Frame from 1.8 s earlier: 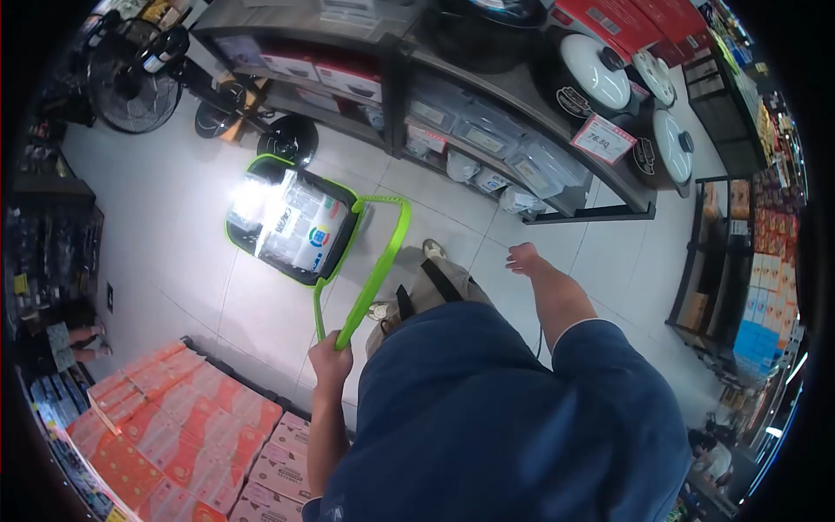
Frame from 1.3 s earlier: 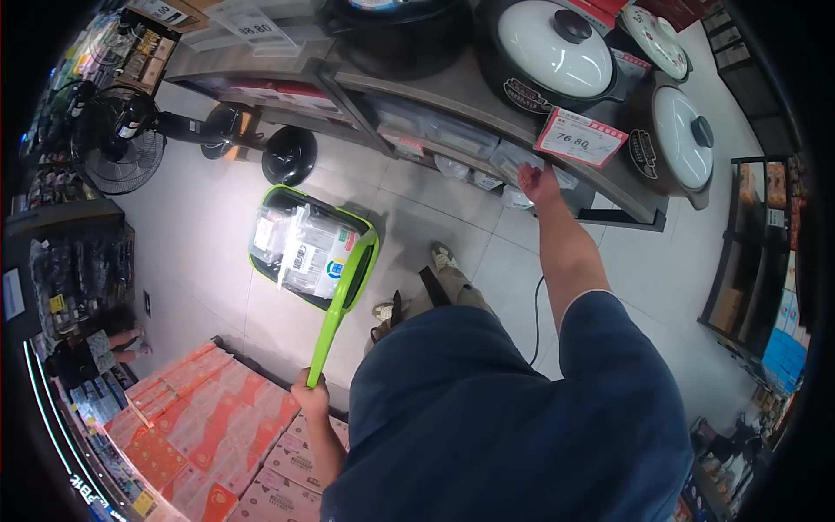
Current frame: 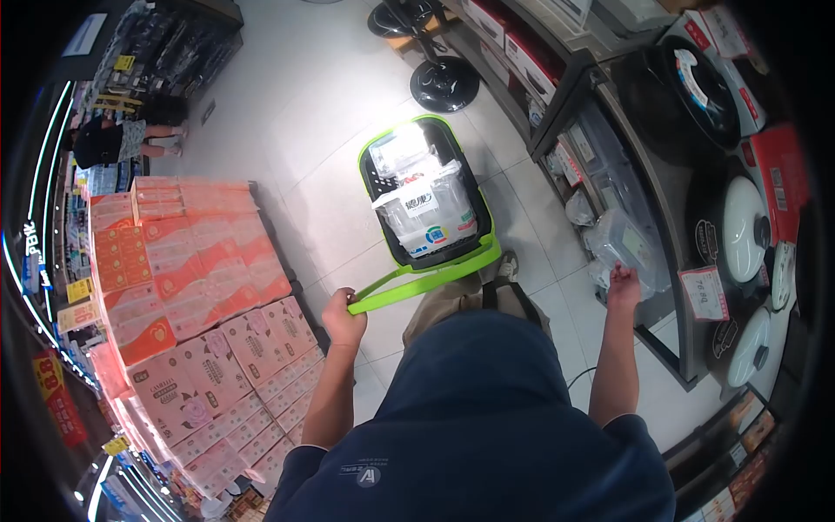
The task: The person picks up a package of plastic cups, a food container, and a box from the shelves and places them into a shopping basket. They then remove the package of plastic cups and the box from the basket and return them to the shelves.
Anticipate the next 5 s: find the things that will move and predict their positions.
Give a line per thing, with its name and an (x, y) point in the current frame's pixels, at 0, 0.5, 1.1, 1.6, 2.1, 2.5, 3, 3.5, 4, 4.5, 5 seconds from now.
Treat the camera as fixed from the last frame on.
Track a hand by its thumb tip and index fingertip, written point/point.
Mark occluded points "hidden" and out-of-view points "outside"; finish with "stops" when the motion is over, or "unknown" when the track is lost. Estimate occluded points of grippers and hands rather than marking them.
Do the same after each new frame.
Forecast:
green and black rolling shopping basket: (425, 197) (374, 190) (379, 163) (381, 156) (371, 168) (336, 215) (341, 247) (357, 263) (387, 273) (445, 284) (489, 360)
clear lidded food container: (626, 252) (484, 154) (385, 137) (362, 128) (347, 133) (303, 180) (304, 210) (319, 224) (349, 232) (412, 247) (473, 345)
package of clear plastic cups: (428, 213) (381, 206) (381, 181) (387, 174) (378, 183) (345, 229) (349, 257) (364, 273) (392, 283) (445, 289) (490, 365)
left hand: (355, 300)/(354, 295) (354, 291)/(351, 286) (354, 293)/(350, 277) (358, 291)/(356, 275) (358, 293)/(356, 280) (357, 280)/(355, 269) (351, 298)/(348, 296) (371, 334)/(365, 329) (393, 358)/(382, 355) (443, 406)/(439, 403) (474, 437)/(466, 430)
right hand: (635, 268)/(630, 271) (505, 163)/(503, 170) (398, 149)/(397, 154) (402, 163)/(399, 171) (432, 188)/(434, 195) (408, 251)/(411, 233) (421, 278)/(424, 274) (436, 322)/(439, 321) (456, 357)/(462, 351) (497, 400)/(499, 392) (532, 437)/(539, 426)

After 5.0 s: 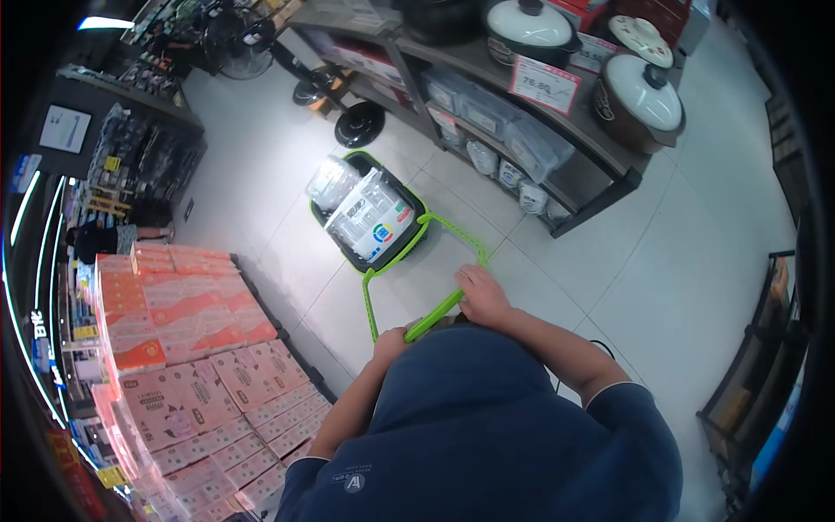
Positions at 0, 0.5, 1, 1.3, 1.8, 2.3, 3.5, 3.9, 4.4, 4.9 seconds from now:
green and black rolling shopping basket: (368, 213) (385, 258) (450, 320) (503, 348) (577, 374) (622, 335) (719, 331) (733, 314) (726, 278) (735, 271)
clear lidded food container: (333, 183) (346, 223) (404, 288) (463, 327) (549, 369) (600, 331) (719, 338) (733, 318) (725, 282) (736, 276)
package of clear plastic cups: (372, 219) (393, 258) (453, 318) (507, 343) (580, 371) (625, 335) (720, 329) (733, 314) (726, 278) (735, 270)
left hand: (417, 341)/(409, 340) (447, 377)/(437, 376) (512, 400)/(499, 396) (553, 402)/(540, 400) (621, 395)/(610, 401) (669, 367)/(661, 375) (726, 328)/(724, 331) (742, 320)/(737, 322) (742, 290)/(739, 292) (748, 281)/(743, 284)
right hand: (466, 299)/(461, 276) (567, 404)/(571, 401) (571, 448)/(574, 446) (584, 467)/(586, 462) (602, 482)/(599, 481) (652, 453)/(649, 455) (712, 413)/(710, 413) (726, 389)/(723, 390) (752, 352)/(749, 354) (758, 341)/(755, 343)

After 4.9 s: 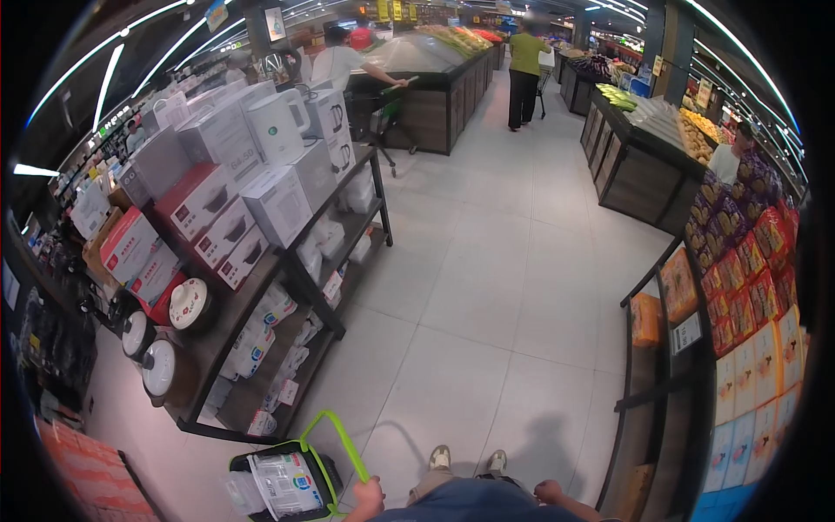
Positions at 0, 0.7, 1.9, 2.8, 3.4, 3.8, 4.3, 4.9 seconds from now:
green and black rolling shopping basket: (284, 484) (363, 453) (371, 442) (335, 372) (345, 358) (358, 337) (381, 315) (395, 272)
clear lidded food container: (243, 492) hidden (333, 460) hidden hidden hidden hidden (378, 286)
package of clear plastic cups: (287, 483) hidden (371, 443) (327, 374) (348, 350) (362, 334) (377, 317) (396, 270)
left hand: (378, 478)/(376, 481) (412, 453)/(405, 454) (432, 404)/(430, 406) (402, 340)/(402, 345) (395, 346)/(392, 352) (395, 331)/(390, 338) (410, 291)/(404, 295) (423, 245)/(418, 248)
right hand: (538, 492)/(536, 494) (574, 458)/(571, 460) (583, 412)/(580, 415) (546, 338)/(548, 342) (535, 283)/(535, 287) (539, 286)/(540, 290) (536, 272)/(537, 276) (516, 259)/(519, 263)

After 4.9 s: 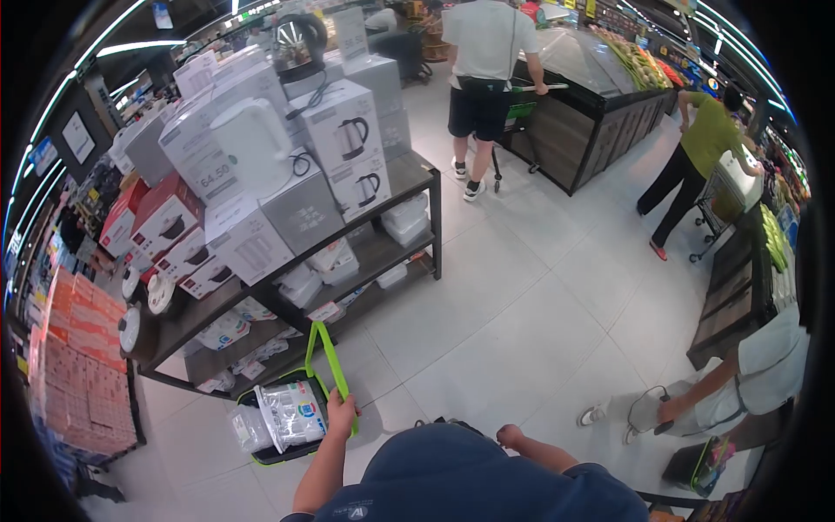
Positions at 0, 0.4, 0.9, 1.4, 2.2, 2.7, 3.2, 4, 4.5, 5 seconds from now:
green and black rolling shopping basket: (287, 416) (276, 421) (263, 427) (268, 433) (350, 400) (395, 366) (413, 345) (415, 328) (403, 321) (407, 319)
clear lidded food container: (249, 428) (241, 431) (233, 435) (237, 440) (314, 410) (364, 382) (386, 360) (395, 343) (389, 339) (391, 337)
package of clear plastic cups: (291, 414) (283, 417) (273, 423) (275, 426) (362, 389) (407, 354) (425, 330) (428, 313) (417, 307) (419, 305)
left hand: (354, 396)/(351, 391) (357, 424)/(352, 414) (343, 492)/(345, 491) outside (369, 516)/(369, 517) (374, 501)/(374, 501) (382, 494)/(382, 495) (374, 480)/(375, 483) (346, 398)/(347, 400) (350, 428)/(350, 430)
right hand: (500, 436)/(500, 440) (365, 405)/(364, 405) (334, 403)/(336, 411) (341, 380)/(353, 388) (449, 331)/(462, 335) (466, 305)/(474, 311) (475, 288)/(483, 290) (503, 265)/(515, 264) (502, 268)/(508, 270) (504, 264)/(508, 268)

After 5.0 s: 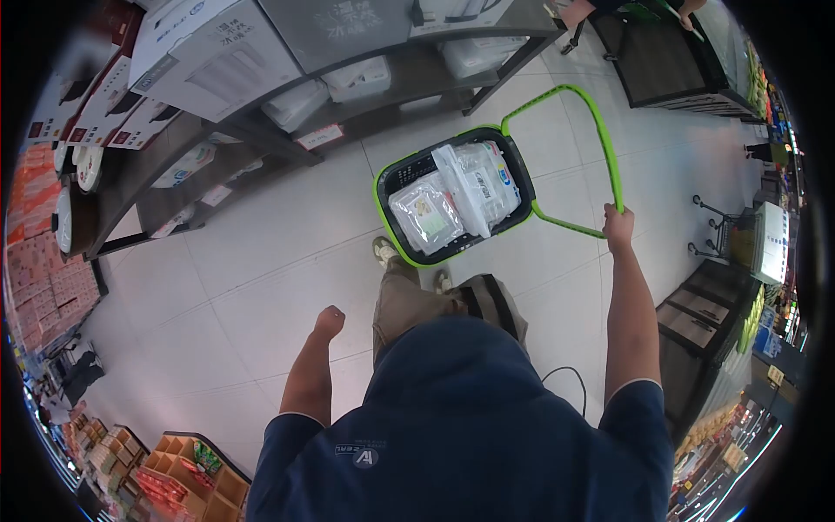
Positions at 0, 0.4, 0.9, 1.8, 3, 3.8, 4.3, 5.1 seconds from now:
green and black rolling shopping basket: (454, 196) (477, 191) (505, 184) (433, 212) (421, 276) (373, 223) (358, 220) (338, 227)
clear lidded food container: (425, 214) (444, 211) (469, 202) (398, 235) (386, 283) (359, 240) (345, 239) (326, 242)
package of clear plastic cups: (478, 184) (487, 183) (500, 182) (478, 197) (259, 369) (184, 198) (189, 177) (194, 179)
package of clear plastic cups: hidden hidden hidden (434, 203) (436, 267) (387, 214) (372, 209) (352, 214)
left hand: (344, 312)/(343, 313) (378, 278)/(376, 279) (491, 248)/(469, 236) (486, 209)/(474, 219) (274, 397)/(263, 394) (157, 243)/(152, 228) (156, 207)/(152, 194) (153, 185)/(152, 183)
right hand: (609, 205)/(609, 212) (622, 199)/(623, 208) (627, 200)/(627, 208) (608, 220)/(610, 228) (524, 272)/(526, 276) (453, 268)/(458, 272) (440, 279)/(444, 280) (420, 280)/(434, 290)

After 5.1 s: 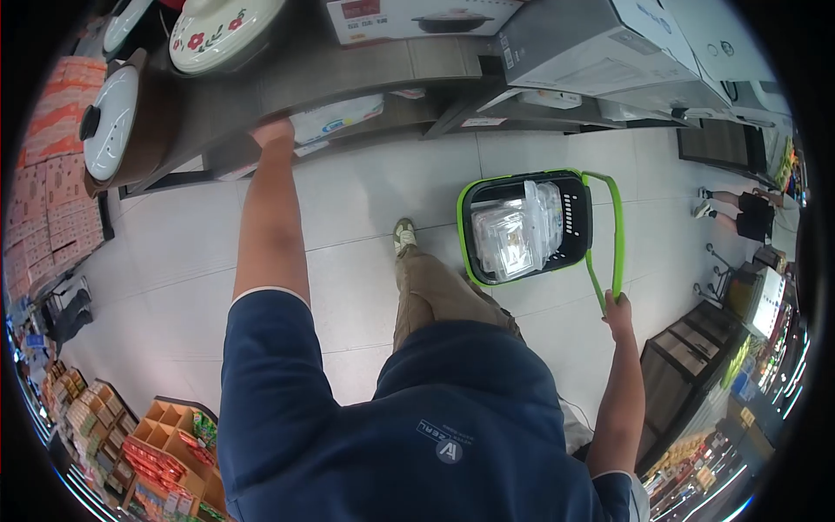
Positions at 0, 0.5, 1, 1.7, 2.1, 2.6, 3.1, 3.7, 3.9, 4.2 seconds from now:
green and black rolling shopping basket: (524, 227) (524, 231) (558, 237) (581, 231) (602, 244) (599, 282) (544, 275) (524, 271) (532, 274) (536, 272)
clear lidded food container: (506, 238) (499, 244) (530, 252) (560, 244) (581, 256) hidden hidden (494, 277) hidden hidden
package of clear plastic cups: (544, 219) (543, 226) (571, 236) (528, 221) (561, 234) (613, 266) (551, 309) (410, 451) (428, 461) (445, 463)
left hand: (281, 107)/(274, 104) (292, 122)/(274, 117) (490, 256)/(490, 239) (531, 250)/(517, 247) (564, 251)/(553, 246) (582, 353)/(577, 316) (508, 357)/(501, 314) (373, 479)/(379, 411) (413, 480)/(431, 412) (411, 489)/(443, 414)
right hand: (610, 292)/(610, 300) (623, 293)/(625, 302) (644, 293)/(647, 301) (665, 289)/(664, 292) (665, 285)/(665, 292) (662, 286)/(662, 291) (645, 293)/(647, 296) (636, 283)/(638, 286) stops

